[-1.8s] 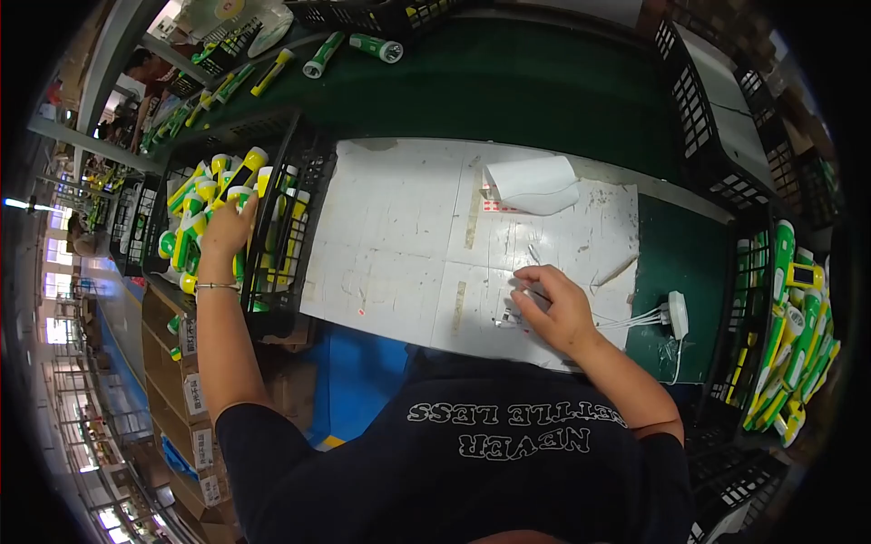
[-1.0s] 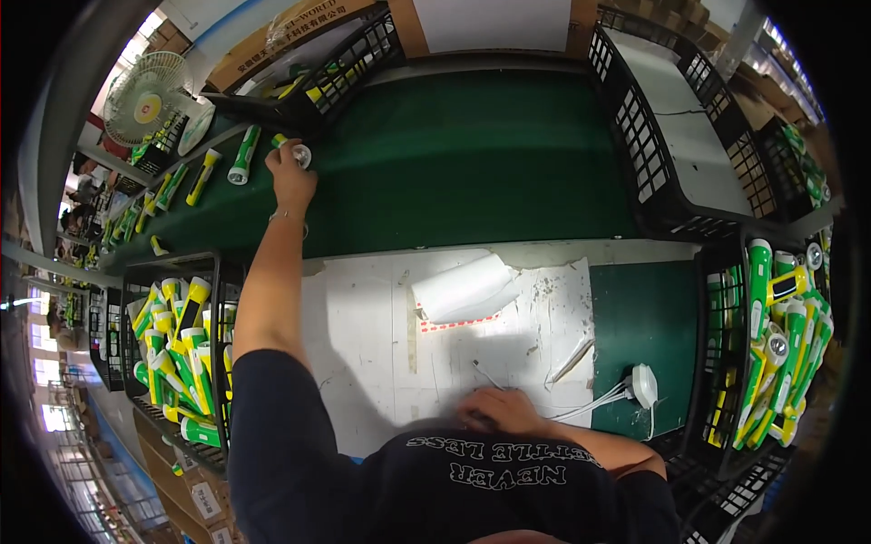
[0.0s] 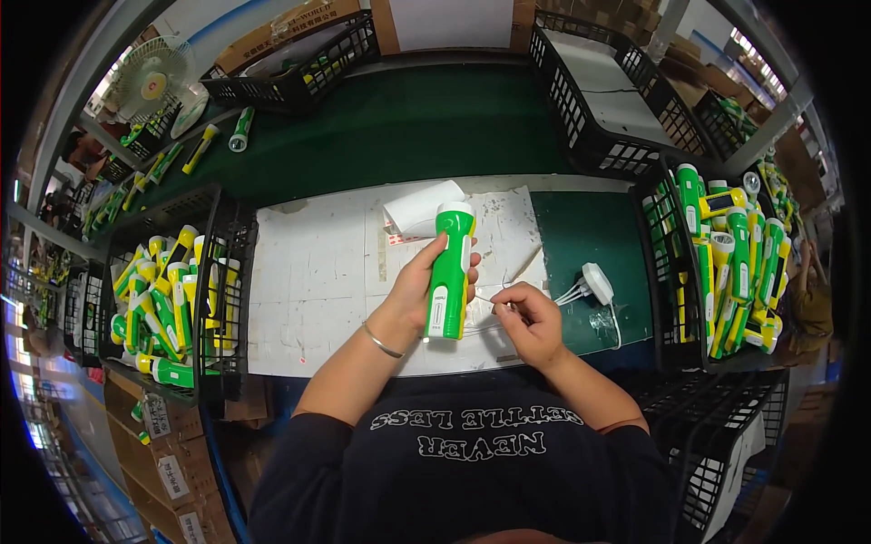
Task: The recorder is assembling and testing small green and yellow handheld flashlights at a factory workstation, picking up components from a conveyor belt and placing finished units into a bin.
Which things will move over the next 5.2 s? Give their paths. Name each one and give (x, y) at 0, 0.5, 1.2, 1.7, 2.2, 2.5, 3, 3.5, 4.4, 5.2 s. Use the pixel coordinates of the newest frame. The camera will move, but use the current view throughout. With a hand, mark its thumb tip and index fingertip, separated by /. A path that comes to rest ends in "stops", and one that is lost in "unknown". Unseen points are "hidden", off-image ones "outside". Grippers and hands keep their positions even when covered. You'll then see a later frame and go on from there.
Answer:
green and yellow flashlight: (449, 272) (446, 278) (430, 261) (435, 276) (438, 285) (413, 267) (436, 259) (436, 253) (177, 253) (177, 253)
green and yellow flashlight: (242, 128) (242, 128) (242, 128) (242, 128) (242, 128) (242, 128) (242, 128) (242, 128) (242, 128) (279, 135)
white multi-head charging cable: (558, 302) (558, 302) (558, 302) (558, 302) (558, 302) (558, 302) (506, 305) (506, 306) (524, 312) (524, 312)
thin metal pick tool: (489, 302) (497, 300) (500, 264) (501, 238) (489, 245) (482, 248) (471, 254) (479, 256) (443, 311) (448, 332)
left hand: (440, 231)/(471, 242) (441, 241)/(462, 250) (406, 222)/(439, 228) (436, 240)/(457, 256) (380, 315)/(387, 286) (414, 311)/(407, 272) (440, 300)/(424, 256) (434, 285)/(415, 240) (230, 192)/(211, 169) (265, 135)/(237, 128)
right hand: (497, 312)/(494, 302) (494, 308)/(493, 300) (458, 374)/(474, 362) (480, 251)/(507, 262) (492, 302)/(482, 245) (453, 282)/(457, 255) (461, 267)/(461, 269) (462, 266)/(466, 271) (432, 321)/(431, 303) (435, 333)/(430, 326)

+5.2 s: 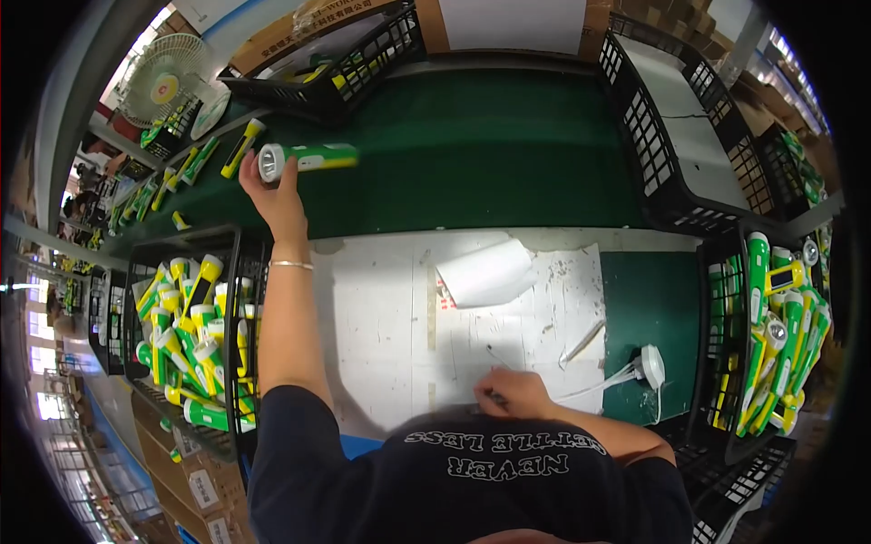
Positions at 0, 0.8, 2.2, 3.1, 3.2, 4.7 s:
green and yellow flashlight: (308, 159) (494, 338) (492, 354) (456, 329) (458, 328) hidden
white multi-head charging cable: (578, 392) (578, 392) (578, 392) (559, 376) (559, 380) (582, 388)
thin metal pick tool: (495, 398) (522, 395) (564, 338) (502, 336) (508, 339) (494, 384)
left hand: (289, 160)/(255, 151) (493, 308)/(517, 309) (511, 348)/(511, 331) (467, 381)/(452, 333) (469, 372)/(449, 325) (197, 263)/(169, 244)
right hand: (482, 397)/(477, 391) (497, 405)/(502, 390) (542, 349)/(561, 349) (494, 350)/(505, 332) (497, 349)/(507, 339) (482, 385)/(487, 373)

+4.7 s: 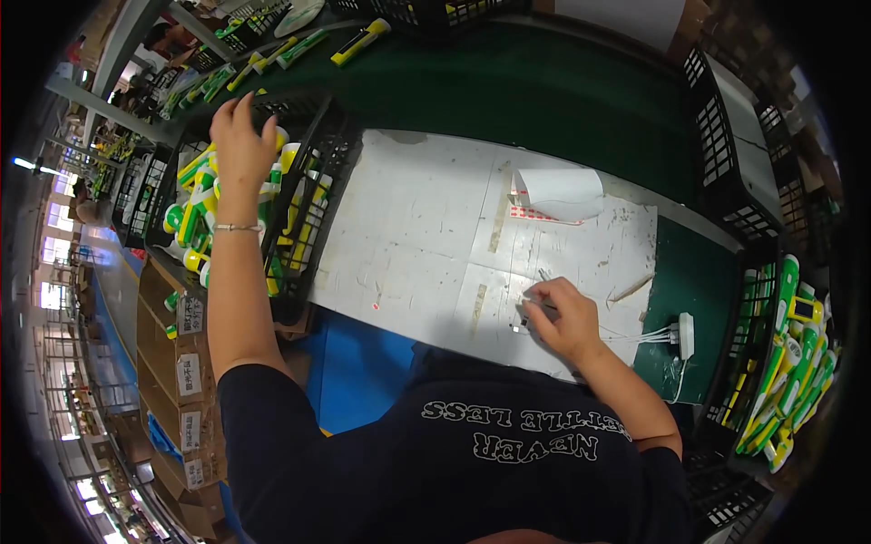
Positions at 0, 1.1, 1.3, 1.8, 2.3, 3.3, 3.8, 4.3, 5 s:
green and yellow flashlight: (359, 42) (369, 55) (419, 65) (536, 195) (570, 263) (574, 277) (553, 262) (554, 278) (551, 296)
thin metal pick tool: (542, 306) (556, 311) (557, 301) (570, 301) (585, 344) (574, 308) (601, 283) (625, 259) (591, 265)
left hand: (273, 120)/(251, 95) (371, 76)/(354, 79) (403, 86)/(417, 87) (533, 199)/(539, 184) (557, 218)/(579, 227) (580, 242)/(584, 243) (542, 208)/(564, 219) (557, 232)/(574, 248) (486, 311)/(502, 279)
right hand: (530, 305)/(538, 293) (541, 308)/(543, 303) (542, 302)/(544, 298) (575, 319)/(577, 315) (577, 346)/(579, 342) (581, 318)/(585, 311) (535, 388)/(557, 389) (597, 263)/(619, 288) (584, 318)/(597, 254)

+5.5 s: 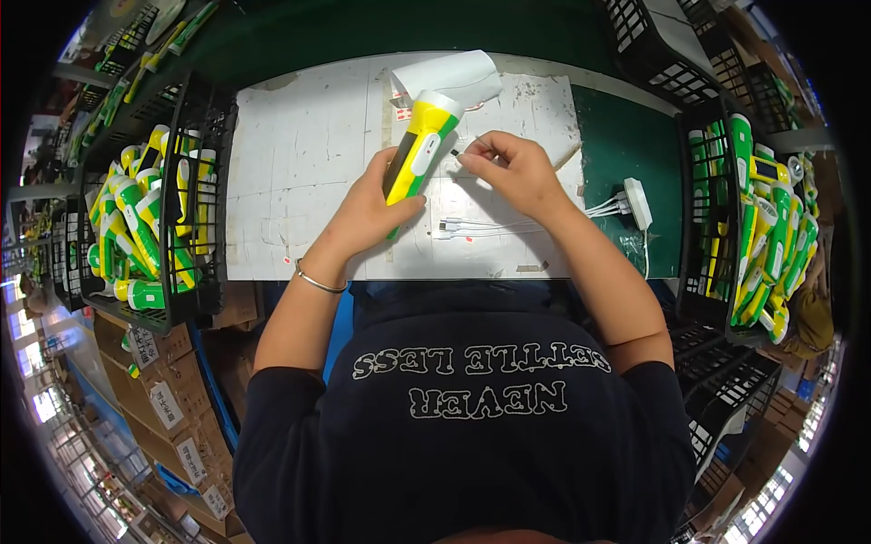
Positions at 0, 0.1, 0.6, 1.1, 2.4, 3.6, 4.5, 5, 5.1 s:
green and yellow flashlight: (418, 154) (434, 154) (452, 146) (453, 146) (117, 232) hidden hidden hidden hidden
green and yellow flashlight: hidden hidden hidden hidden hidden (191, 70) (476, 149) (470, 169) (472, 171)
white multi-head charging cable: (533, 211) (534, 209) (536, 209) (536, 210) (520, 220) (594, 217) stops
thin metal pick tool: (476, 155) (492, 142) (513, 141) (510, 148) (489, 172) (456, 220) (489, 226) (508, 229) (509, 233)
left hand: (420, 204)/(402, 154) (434, 206)/(417, 153) (438, 194)/(430, 135) (438, 196)/(427, 136) (134, 241)/(120, 251) (185, 86)/(176, 93) (460, 112)/(484, 113) (475, 129)/(500, 144) (478, 131)/(502, 146)
right hand: (464, 164)/(470, 160) (470, 162)/(476, 163) (484, 155)/(488, 167) (482, 158)/(486, 166) (472, 180)/(471, 173) (442, 236)/(438, 227) (510, 184)/(480, 187) (532, 211)/(511, 211) (538, 209)/(518, 215)

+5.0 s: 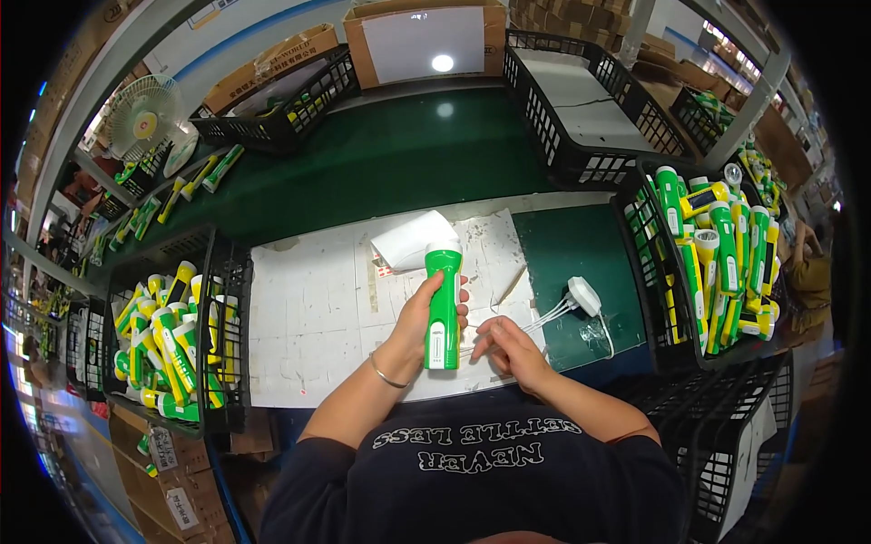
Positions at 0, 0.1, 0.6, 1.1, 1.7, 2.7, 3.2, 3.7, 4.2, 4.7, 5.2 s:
green and yellow flashlight: (442, 305) (444, 307) (443, 307) (437, 308) (439, 311) (411, 298) (433, 288) (318, 271) (166, 312) (170, 346) (170, 346)
white multi-head charging cable: (533, 324) (533, 324) (533, 324) (533, 324) (533, 324) (494, 327) (502, 325) (500, 337) (495, 323) stops
thin metal pick tool: (476, 347) (477, 350) hidden hidden hidden (446, 287) (472, 282) (479, 312) hidden hidden hidden
left hand: (437, 274)/(460, 281) (439, 275)/(461, 282) (441, 273)/(455, 277) (427, 268)/(448, 275) (457, 313)/(450, 292) (426, 326)/(407, 290) (440, 321)/(421, 279) (338, 283)/(300, 256) (181, 321)/(157, 314) (573, 379)/(586, 365) (579, 388)/(589, 374)
right hand: (492, 328)/(477, 332) (496, 325)/(483, 334) (461, 333)/(473, 326) (443, 338)/(470, 328) (469, 295)/(466, 261) (451, 295)/(454, 293) (459, 296)/(462, 303) (466, 317)/(473, 314) (439, 331)/(441, 309) (378, 364)/(369, 346) (390, 343)/(383, 326)

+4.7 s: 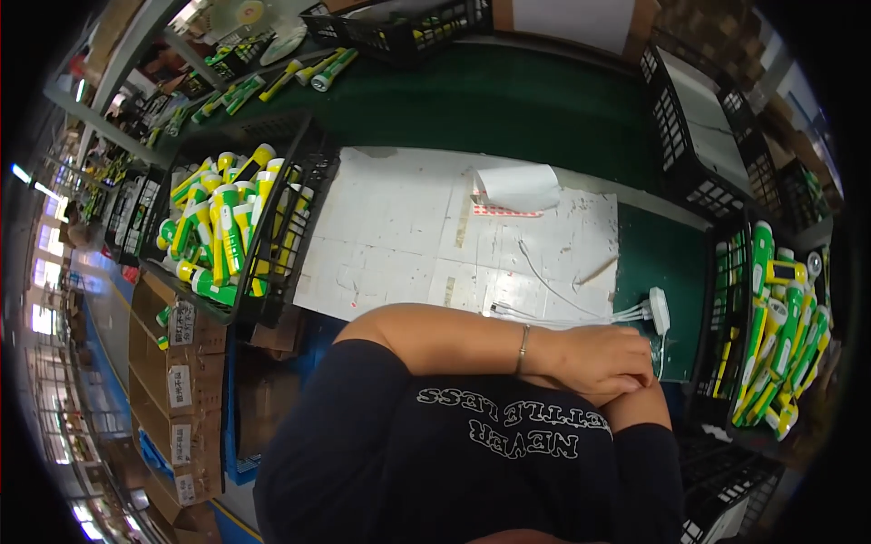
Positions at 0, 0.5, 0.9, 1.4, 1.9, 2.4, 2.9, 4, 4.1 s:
left hand: (628, 396)/(643, 386) (627, 406)/(641, 396) (610, 399)/(632, 392) (597, 393)/(619, 385) (615, 403)/(627, 386) (594, 394)/(606, 378) (596, 391)/(608, 376) (593, 390)/(610, 377) (612, 398)/(629, 384)
right hand: (445, 302)/(443, 281) (465, 286)/(464, 266) (580, 310)/(590, 296) (588, 319)/(597, 306) (580, 319)/(588, 307) (571, 318)/(578, 306) (564, 319)/(570, 307) (555, 324)/(559, 312) (554, 324)/(557, 313)

